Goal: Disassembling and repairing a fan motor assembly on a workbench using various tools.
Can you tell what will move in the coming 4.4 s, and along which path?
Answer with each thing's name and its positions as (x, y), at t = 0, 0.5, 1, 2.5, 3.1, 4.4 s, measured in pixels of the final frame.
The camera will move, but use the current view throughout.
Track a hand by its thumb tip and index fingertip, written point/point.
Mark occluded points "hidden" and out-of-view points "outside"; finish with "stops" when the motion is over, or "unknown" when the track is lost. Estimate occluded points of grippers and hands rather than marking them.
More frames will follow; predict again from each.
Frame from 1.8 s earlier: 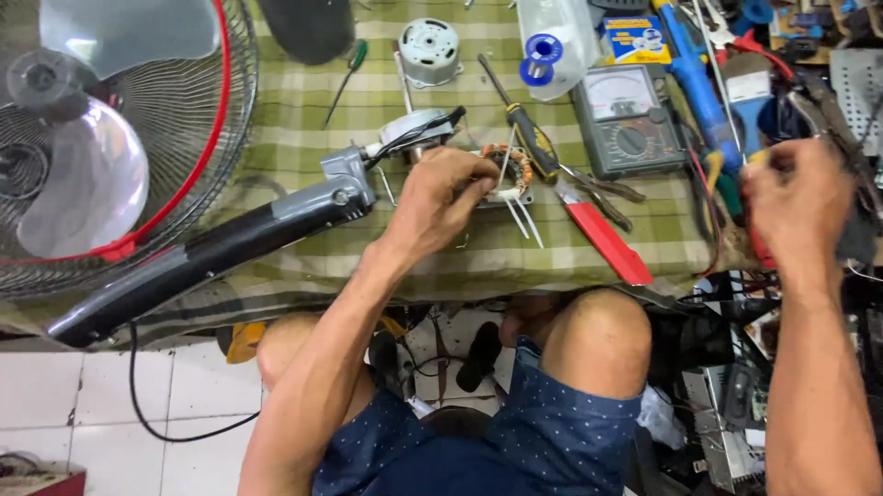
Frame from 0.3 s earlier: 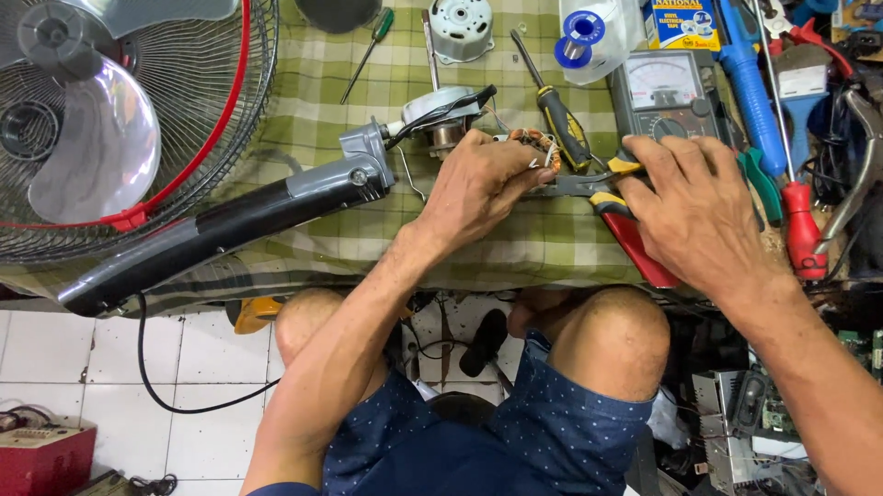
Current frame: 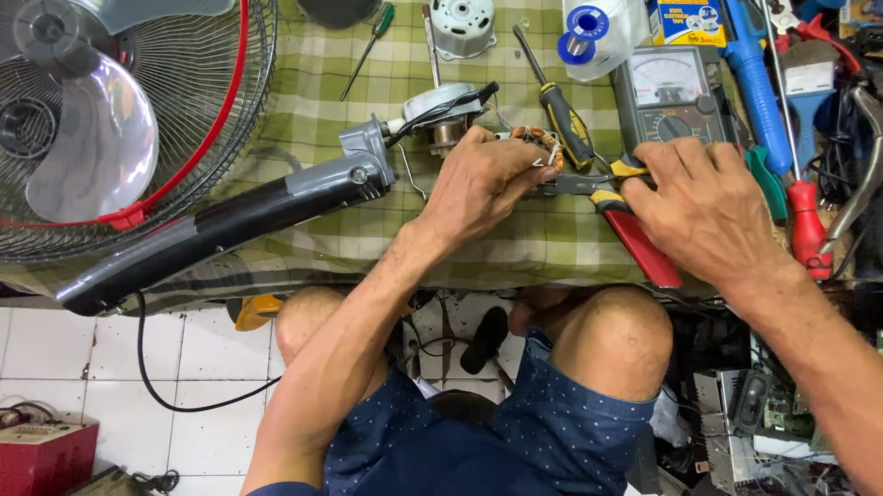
yellow and black long-nose pliers: (611, 186) (612, 177) (601, 184) (589, 180) (817, 149) (784, 146)
copper-wound motor stator: (535, 154) (540, 153) (537, 152) (535, 153) (530, 156) (520, 180)
white cable tie ends: (549, 157) (539, 149) (536, 150) (537, 145) (512, 313) hidden
left hand: (550, 174)/(537, 179) (548, 170)/(542, 177) (544, 170)/(542, 167) (537, 163)/(538, 152) (516, 316)/(499, 299) (474, 185)/(484, 173)
right hand: (642, 169)/(650, 191) (624, 189)/(657, 190) (633, 168)/(641, 188) (628, 163)/(648, 185) (789, 169)/(831, 188) (498, 222)/(539, 133)

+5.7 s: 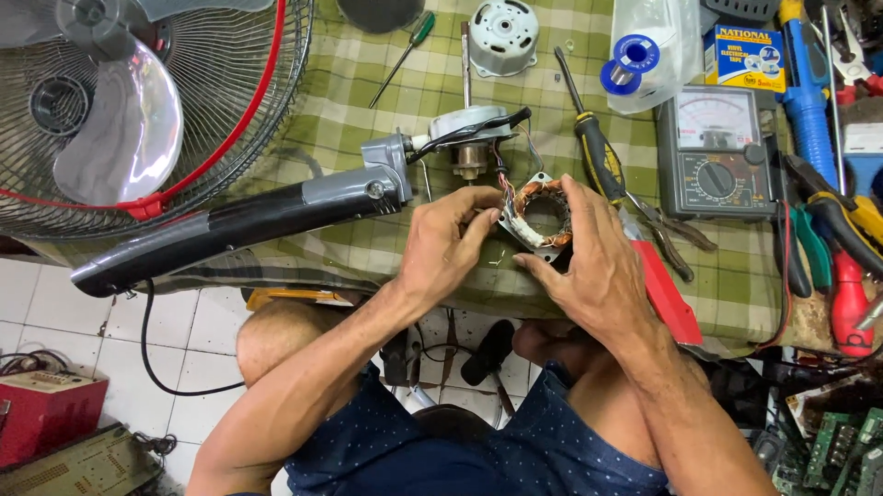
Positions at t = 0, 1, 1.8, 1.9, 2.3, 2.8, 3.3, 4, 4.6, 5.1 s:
left hand: (490, 212)/(504, 199) (498, 207)/(503, 194) (503, 208)/(505, 197) (502, 204)/(507, 194) (498, 201)/(501, 199) (501, 198)/(509, 193) (490, 182)/(513, 165) (489, 184)/(506, 189) (492, 209)/(507, 200) (499, 202)/(507, 195)
right hand: (515, 257)/(562, 174) (514, 263)/(569, 178) (525, 261)/(578, 179) (522, 263)/(575, 181) (520, 265)/(576, 180) (522, 272)/(550, 176) (513, 248)/(533, 194) (505, 242)/(524, 192) stops

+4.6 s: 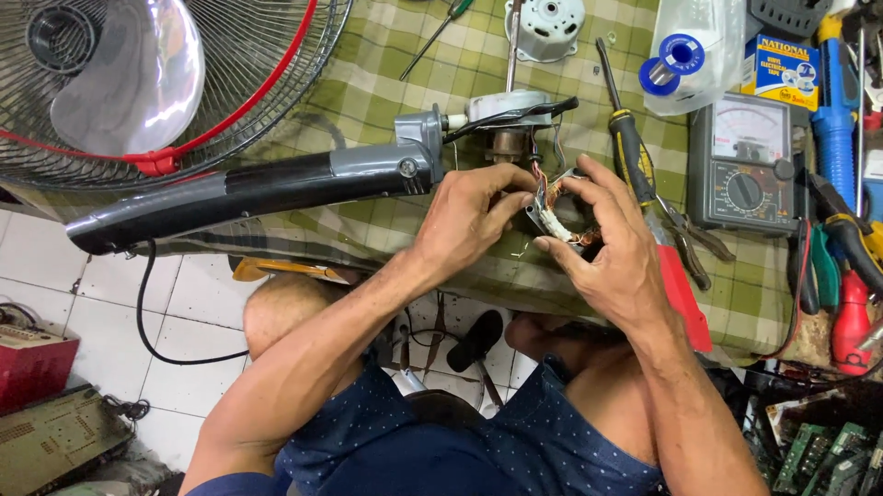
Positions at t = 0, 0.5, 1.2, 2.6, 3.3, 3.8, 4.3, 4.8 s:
left hand: (525, 197)/(542, 190) (533, 192)/(542, 185) (522, 197)/(534, 188) (559, 256)/(537, 182) (536, 254)/(534, 163) (526, 260)/(539, 158) (517, 254)/(535, 151) (512, 245)/(540, 150)
right hand: (537, 239)/(565, 181) (539, 237)/(565, 181) (538, 241)/(568, 181) (537, 250)/(595, 169) (520, 243)/(614, 175) (514, 246)/(615, 180) (507, 245)/(596, 177) (509, 240)/(591, 168)

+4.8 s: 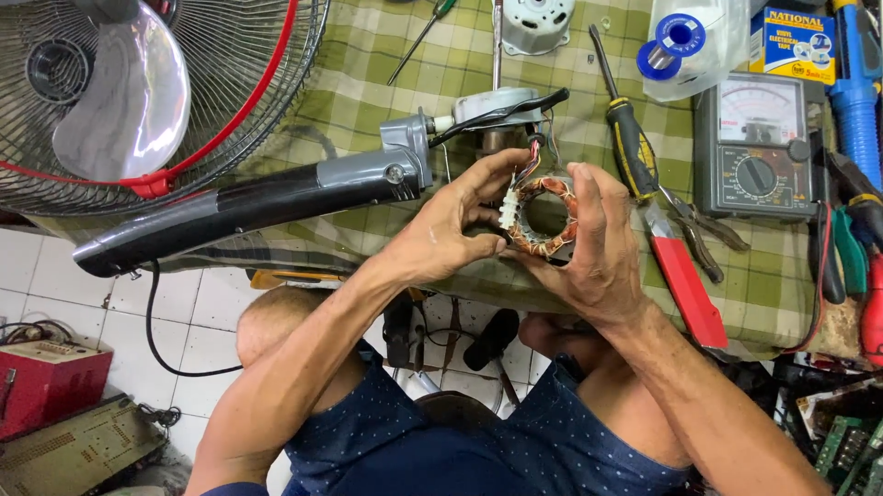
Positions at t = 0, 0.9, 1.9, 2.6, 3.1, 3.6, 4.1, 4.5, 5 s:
left hand: (504, 247)/(528, 149) (524, 234)/(533, 163) (533, 243)/(534, 179) (529, 246)/(530, 189) (528, 246)/(529, 192) (528, 245)/(533, 190) (518, 234)/(525, 187) stops
right hand: (501, 243)/(576, 166) (513, 248)/(586, 147) (552, 188)/(555, 136) (557, 174)/(574, 119) (554, 175)/(570, 117) (553, 182)/(575, 115) (575, 171)/(582, 121) (550, 184)/(540, 175) (543, 190)/(541, 186)

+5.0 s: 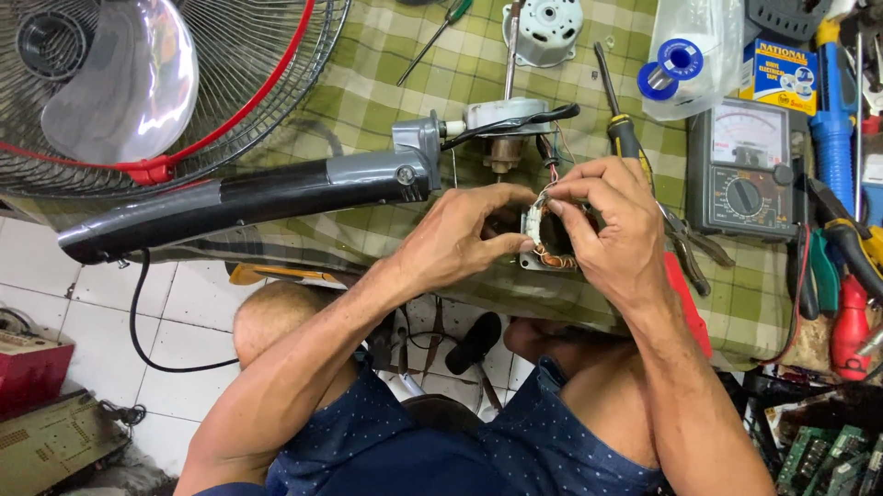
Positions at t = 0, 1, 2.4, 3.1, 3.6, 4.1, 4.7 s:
left hand: (529, 239)/(538, 194) (522, 228)/(536, 193) (538, 209)/(540, 204) (531, 211)/(535, 205) (532, 215)/(535, 210) stops
right hand: (551, 198)/(550, 194) (564, 208)/(555, 200) (657, 221)/(651, 221) (594, 269)/(596, 260) (603, 274)/(602, 268) (601, 268)/(601, 262) (597, 269)/(602, 265)

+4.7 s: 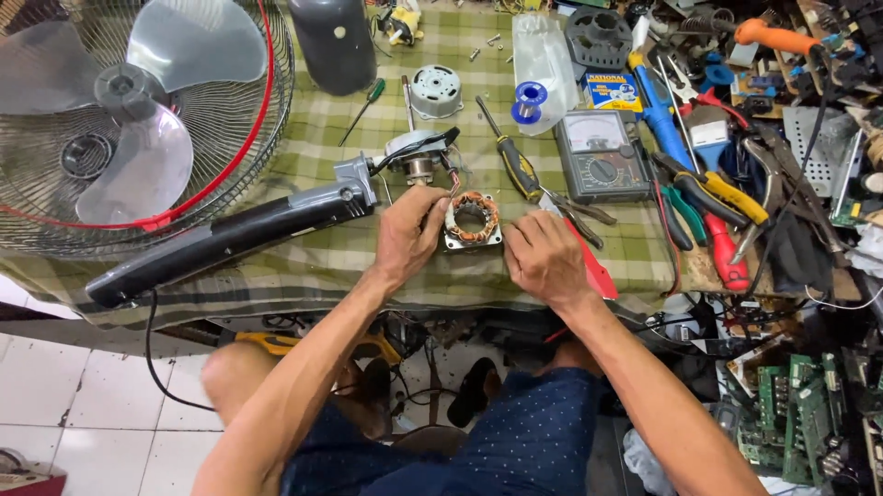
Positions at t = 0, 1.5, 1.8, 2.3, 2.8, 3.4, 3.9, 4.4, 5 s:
blue and yellow electrical tape box: (613, 92) (597, 138) (534, 252) (480, 309) (470, 314) (530, 307) (621, 68) (608, 90) (608, 90)
black electrical tape roll: hidden hidden hidden hidden hidden hidden (548, 336) (561, 305) (470, 268)
left hand: (444, 203)/(451, 199) (417, 200)/(423, 182) (418, 199)/(427, 187) (474, 280)/(470, 252) (452, 272)/(454, 260) (553, 323)/(562, 279) (635, 3)/(630, 19) (612, 202)/(627, 177) (454, 270)/(452, 241)
right hand: (505, 234)/(509, 231) (613, 137)/(604, 120) (573, 243)/(536, 233) (529, 286)/(478, 308) (500, 308)/(517, 298) (532, 314)/(525, 301) (560, 342)/(563, 319) (576, 310)/(593, 304) (481, 281)/(498, 269)

